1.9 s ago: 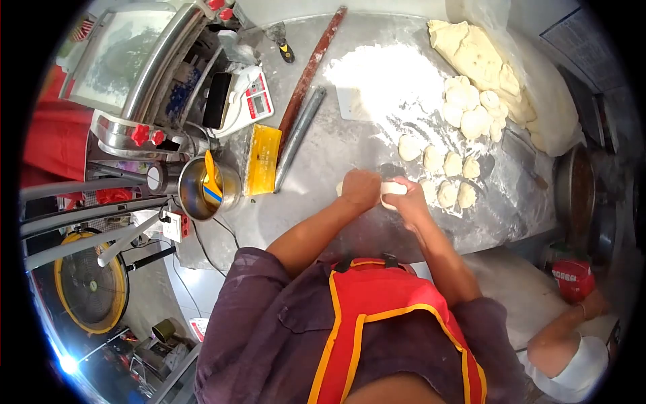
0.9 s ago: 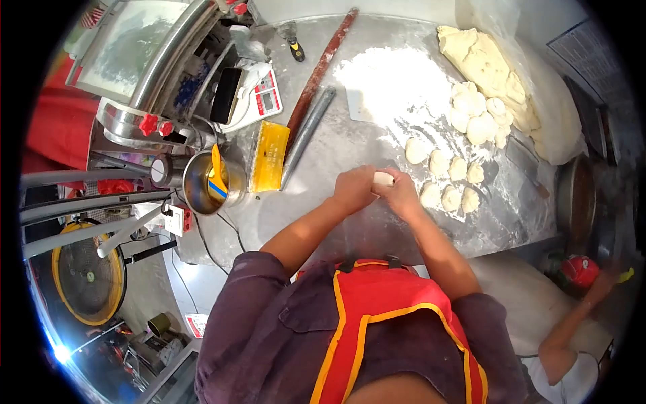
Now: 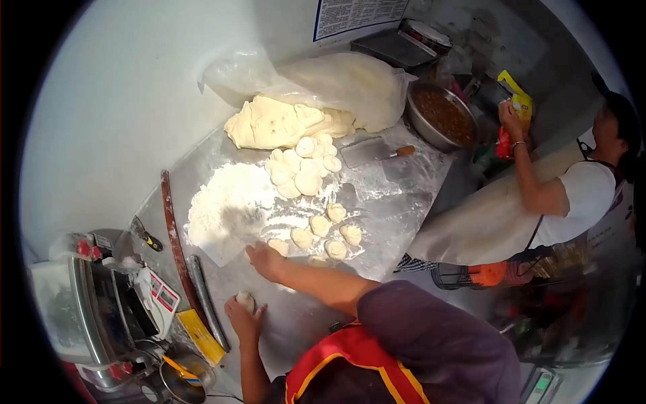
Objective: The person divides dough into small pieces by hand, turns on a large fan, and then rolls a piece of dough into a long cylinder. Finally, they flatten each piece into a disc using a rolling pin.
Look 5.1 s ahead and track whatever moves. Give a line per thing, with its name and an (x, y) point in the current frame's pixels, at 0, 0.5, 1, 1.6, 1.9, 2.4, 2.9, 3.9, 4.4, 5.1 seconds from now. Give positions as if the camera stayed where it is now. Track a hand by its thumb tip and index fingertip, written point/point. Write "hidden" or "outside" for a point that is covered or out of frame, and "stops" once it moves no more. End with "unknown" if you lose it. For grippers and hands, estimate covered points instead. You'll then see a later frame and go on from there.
dough piece: (245, 302) (257, 293) (274, 294) (277, 294) (274, 298) (276, 296) (279, 289) hidden hidden (272, 292)
small dough scrap: hidden hidden hidden hidden hidden hidden (327, 273) (332, 279) (343, 252) (324, 271)
left hand: (261, 307)/(238, 297) (265, 301)/(254, 291) (284, 296)/(270, 290) (285, 307)/(265, 291) (282, 303)/(266, 290) (278, 297)/(274, 288) (286, 292)/(271, 282) (286, 288)/(273, 282) (277, 281)/(269, 274) (319, 268)/(323, 269)
right hand: (250, 261)/(249, 247) (271, 267)/(265, 250) (332, 265)/(327, 252) (308, 287)/(301, 274) (275, 301)/(273, 297) (275, 296)/(275, 294) (325, 273)/(323, 269) (330, 284)/(328, 278) (342, 255)/(340, 246) (324, 276)/(322, 268)

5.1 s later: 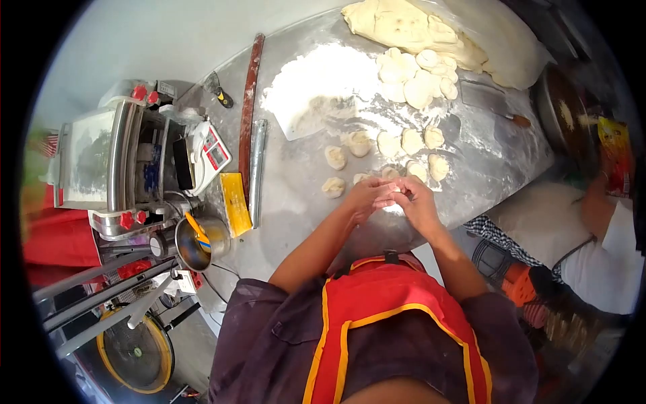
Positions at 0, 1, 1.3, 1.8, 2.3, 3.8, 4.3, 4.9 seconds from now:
small dough scrap: (397, 189) (383, 180) (379, 177) (444, 148) (431, 133) (432, 159) (431, 163) (435, 166)
left hand: (393, 184)/(396, 186) (370, 175)/(371, 174) (375, 172)/(377, 176) (384, 191)/(383, 193) (385, 175)/(386, 176) (338, 141)/(338, 142) (331, 151)/(331, 153) (370, 175)/(368, 173)
right hand: (394, 194)/(396, 185) (390, 150)/(390, 142) (376, 184)/(375, 169) (441, 151)/(440, 150) (430, 134)/(432, 132) (439, 159)/(437, 156) (438, 165)/(435, 162) (443, 170)/(439, 165)

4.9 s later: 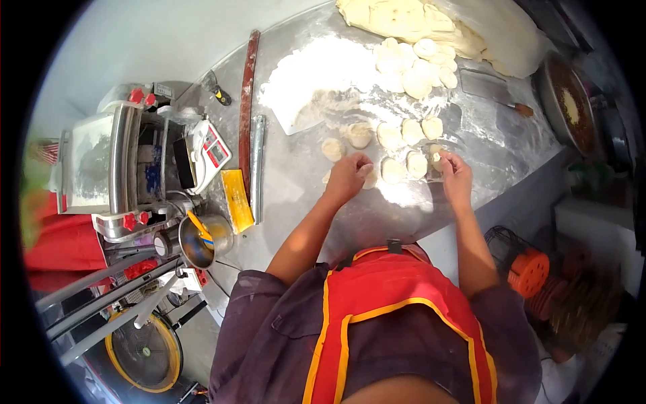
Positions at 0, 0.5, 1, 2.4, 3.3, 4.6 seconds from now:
clear plastic sheet: (490, 30) (490, 30) (490, 30) (490, 30) (490, 30) outside
small dough scrap: (436, 157) (453, 161) (446, 140) hidden hidden hidden
left hand: (370, 167)/(367, 166) (393, 162)/(386, 156) (352, 157)/(350, 153) (321, 156)/(320, 153) (293, 173)/(285, 168) (296, 172)/(285, 166)
right hand: (444, 160)/(441, 155) (459, 165)/(455, 161) (453, 147)/(451, 139) (442, 130)/(441, 123) (434, 49)/(439, 64) outside

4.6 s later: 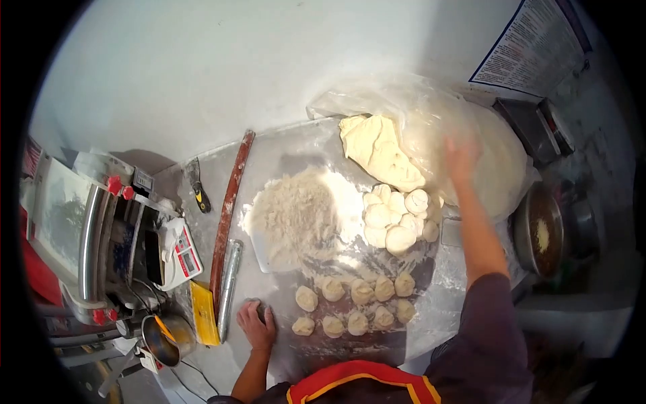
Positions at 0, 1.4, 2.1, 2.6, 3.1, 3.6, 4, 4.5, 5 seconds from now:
cleaver with wooden handle: (452, 234) (452, 234) (452, 234) (472, 257) (437, 175) (350, 150) stops
clear plastic sheet: (449, 136) (439, 159) (420, 159) (430, 161) (418, 156) (435, 157) stops
left hand: (267, 311)/(257, 303) (360, 156)/(330, 135) (345, 168)/(339, 136) (346, 162)/(341, 148) (339, 168)/(337, 155) (291, 198)/(287, 180) (253, 311)/(239, 297) (262, 316)/(246, 303) (262, 317)/(246, 305)
right hand: (443, 142)/(463, 132) (417, 217)/(413, 200) (487, 240)/(493, 225) (491, 287)/(495, 280) (444, 231)/(446, 227) (358, 170)/(365, 173) (326, 220)/(329, 198) (316, 232)/(316, 223) (397, 289)/(394, 283)

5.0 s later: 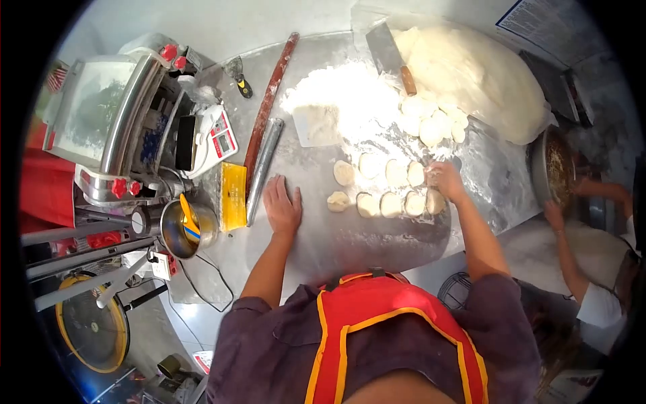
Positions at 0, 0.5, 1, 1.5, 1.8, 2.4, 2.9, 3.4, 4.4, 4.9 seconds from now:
dough piece: (396, 172) (396, 172) (396, 172) (396, 172) (396, 172) (396, 172) (377, 168) (388, 174) (391, 167) (391, 167)
left hand: (297, 191)/(282, 178) (296, 191)/(282, 178) (297, 191)/(283, 178) (296, 190)/(281, 177) (324, 187)/(312, 170) (377, 162)/(377, 139) (392, 156)/(390, 134) (357, 188)/(352, 165) (413, 195)/(409, 171) (399, 202)/(390, 190)
right hand: (429, 176)/(426, 170) (365, 197)/(353, 190) (442, 200)/(437, 195) (358, 172)/(351, 156) (424, 174)/(420, 161) (419, 165)/(418, 144) (395, 157)/(399, 135) (367, 157)/(373, 134) (419, 187)/(428, 167) (434, 199)/(447, 188)

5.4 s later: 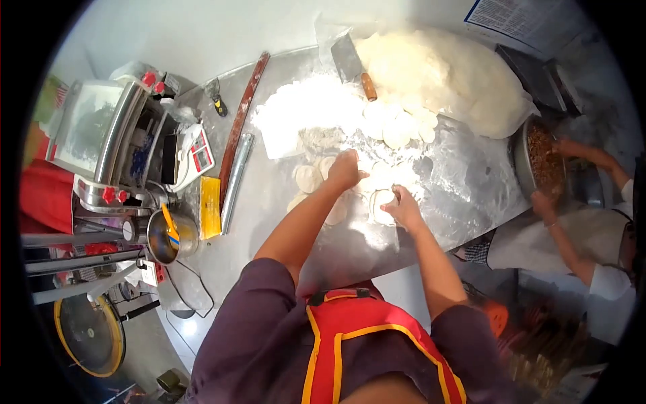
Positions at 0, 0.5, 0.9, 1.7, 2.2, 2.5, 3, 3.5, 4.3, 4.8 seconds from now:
metal rolling pin: (235, 183) (235, 183) (235, 183) (235, 183) (235, 183) (235, 183) (235, 183) (243, 177) (232, 232) (258, 219)
dough piece: (297, 204) (297, 204) (297, 204) (297, 204) (297, 204) (306, 208) (335, 156) hidden hidden hidden
dough piece: (307, 178) (307, 178) (303, 174) (328, 172) (331, 153) hidden hidden hidden hidden hidden
dough piece: (336, 211) (336, 211) (336, 211) (336, 211) (336, 211) (328, 208) (397, 160) stops
dough piece: (382, 175) (382, 175) (382, 172) (401, 190) (426, 171) stops
dough piece: (404, 174) (400, 172) (397, 171) (411, 178) (413, 159) (413, 159) hidden hidden hidden hidden
dough piece: (361, 170) (401, 138) hidden hidden hidden hidden hidden hidden hidden hidden
dough piece: (382, 207) (418, 170) (423, 143) (423, 143) hidden hidden hidden hidden hidden hidden
dough piece: (387, 204) (424, 165) (428, 139) (428, 139) hidden hidden hidden hidden hidden hidden
left hand: (367, 176)/(357, 166) (399, 145)/(387, 137) (336, 173)/(332, 160) (330, 178)/(323, 162) (340, 157)/(331, 150) (307, 215)/(298, 205) (342, 164)/(332, 149) (243, 188)/(235, 183) (235, 254)/(226, 245) (253, 242)/(247, 232)
right hand: (382, 207)/(390, 194) (418, 175)/(424, 171) (376, 178)/(382, 165) (406, 184)/(415, 179) (406, 192)/(413, 179) (330, 213)/(333, 197) (411, 171)/(419, 166) (392, 211)/(402, 199) (297, 217)/(298, 191) (324, 153)/(316, 132)

